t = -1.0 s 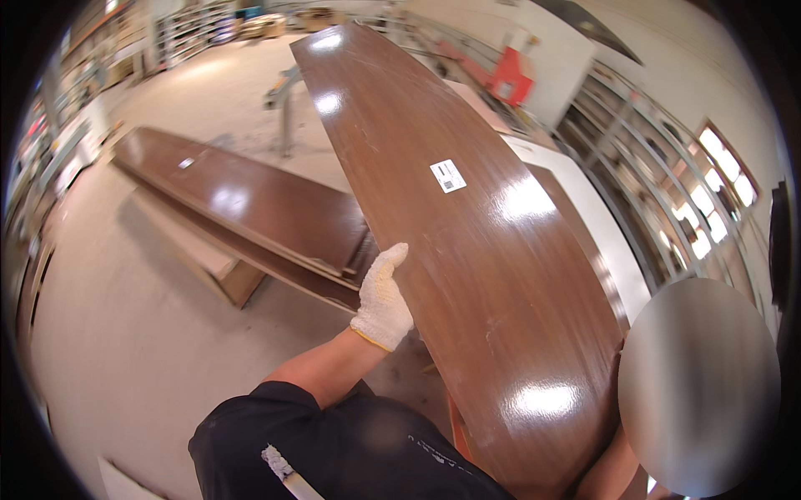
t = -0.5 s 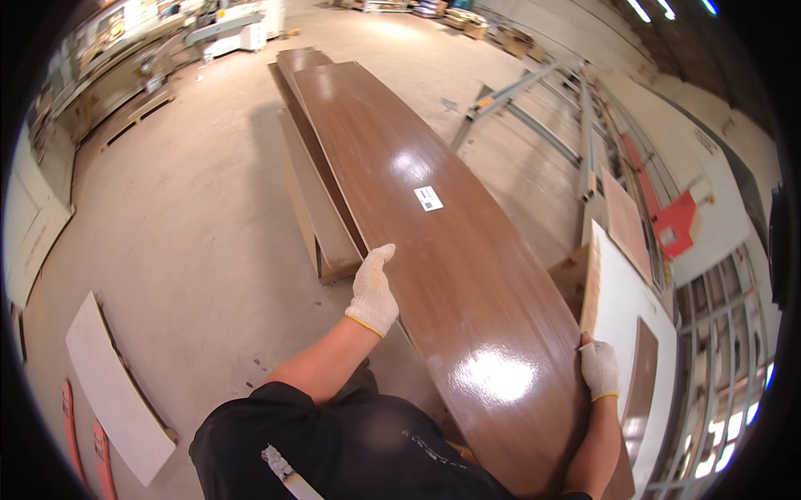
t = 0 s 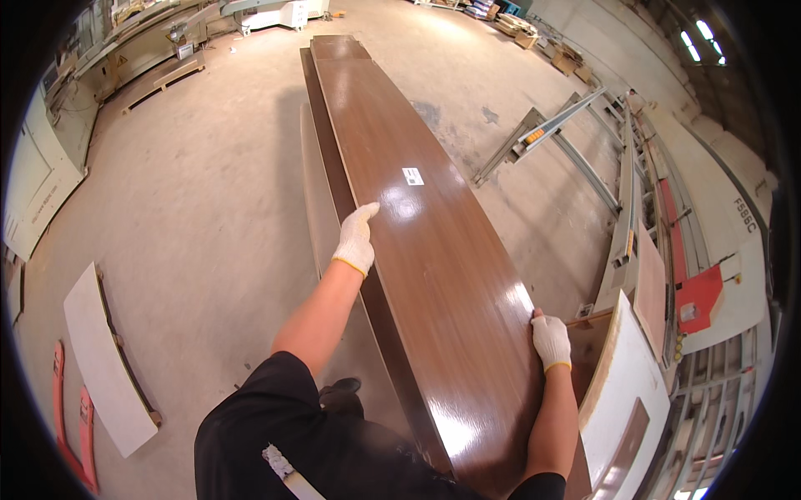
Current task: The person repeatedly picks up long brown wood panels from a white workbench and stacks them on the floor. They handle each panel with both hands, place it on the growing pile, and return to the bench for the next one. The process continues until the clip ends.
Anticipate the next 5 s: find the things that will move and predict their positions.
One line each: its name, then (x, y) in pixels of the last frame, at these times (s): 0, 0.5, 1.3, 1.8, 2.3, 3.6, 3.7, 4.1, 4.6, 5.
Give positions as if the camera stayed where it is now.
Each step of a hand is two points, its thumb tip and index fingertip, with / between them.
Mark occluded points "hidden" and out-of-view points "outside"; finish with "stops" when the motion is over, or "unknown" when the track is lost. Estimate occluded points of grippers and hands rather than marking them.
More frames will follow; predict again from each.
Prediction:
long brown wood panel: (417, 212) (393, 177) (411, 219) stops
long brown wood panel: (625, 450) (625, 450) outside outside outside outside outside outside (308, 340) (295, 211)
left hand: (374, 203)/(380, 202) (401, 237)/(391, 218) (512, 365)/(516, 343) outside outside outside outside outside (126, 259)/(140, 272) (171, 125)/(182, 133)
right hand: (538, 311)/(536, 325) (456, 288)/(467, 269) outside outside outside unknown

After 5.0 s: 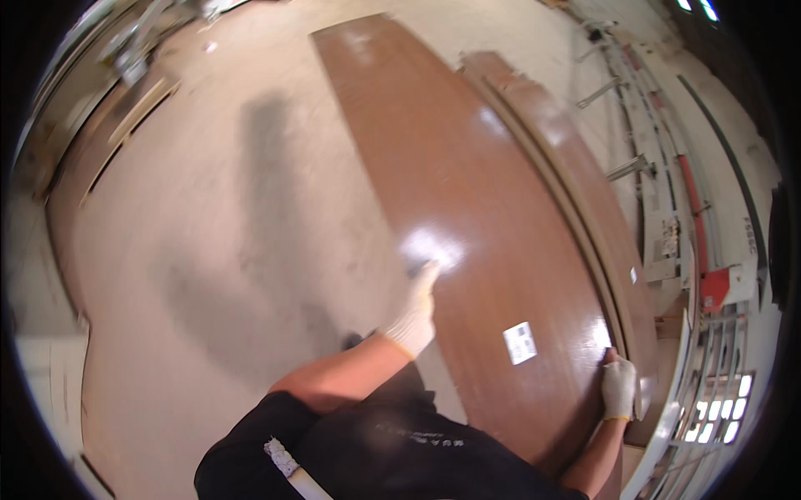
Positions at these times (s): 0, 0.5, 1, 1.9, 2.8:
long brown wood panel: (494, 265) (410, 30) outside outside outside
left hand: (430, 262)/(435, 261) (361, 26)/(362, 34) outside outside outside
right hand: (612, 348)/(605, 371) (510, 61)/(510, 85) outside outside (568, 1)/(567, 3)

